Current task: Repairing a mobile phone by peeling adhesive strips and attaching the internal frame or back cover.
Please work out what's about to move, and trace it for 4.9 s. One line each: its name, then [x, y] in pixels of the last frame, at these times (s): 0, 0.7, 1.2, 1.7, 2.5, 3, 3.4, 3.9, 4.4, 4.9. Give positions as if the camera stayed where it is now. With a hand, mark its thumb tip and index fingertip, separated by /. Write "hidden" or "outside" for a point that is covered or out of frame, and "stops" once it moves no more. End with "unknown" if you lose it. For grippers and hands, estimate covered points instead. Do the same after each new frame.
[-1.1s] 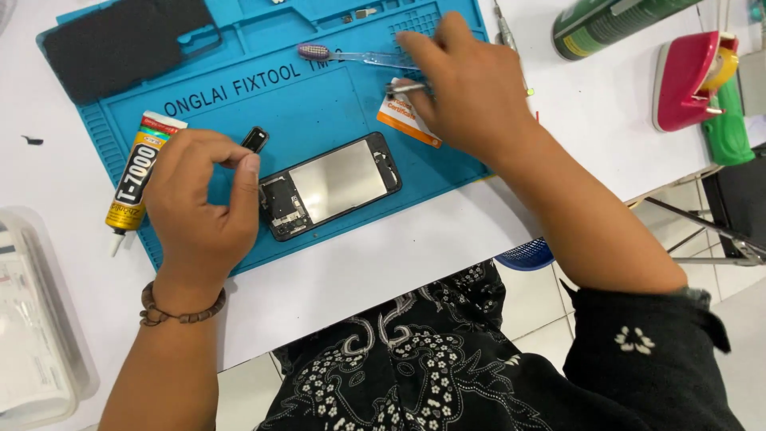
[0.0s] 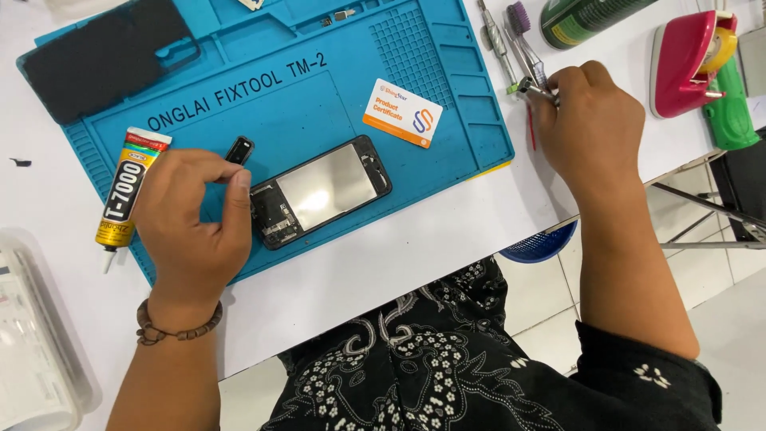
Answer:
white and orange product certificate card: [402, 114] [398, 111] [402, 112] [536, 112] hidden hidden hidden hidden hidden hidden
silver precision screwdriver with black cap: [541, 93] [423, 92] [423, 100] [564, 106] [510, 103] [401, 78] [402, 80] [386, 90] [381, 104] [395, 94]
left hand: [241, 170]/[236, 177] [243, 174]/[240, 180] [241, 173]/[239, 178] [251, 173]/[247, 180] [250, 173]/[250, 178] [264, 165]/[272, 181] [315, 151]/[313, 143] [311, 157]/[310, 152] [307, 148]/[304, 146] [344, 223]/[313, 137]
right hand: [543, 96]/[558, 84] [404, 137]/[425, 107] [407, 137]/[423, 89] [552, 107]/[562, 113] [508, 110]/[509, 99] [419, 58]/[384, 69] [401, 65]/[437, 21] [386, 82]/[417, 45] [373, 119]/[411, 77] [375, 93]/[385, 77]

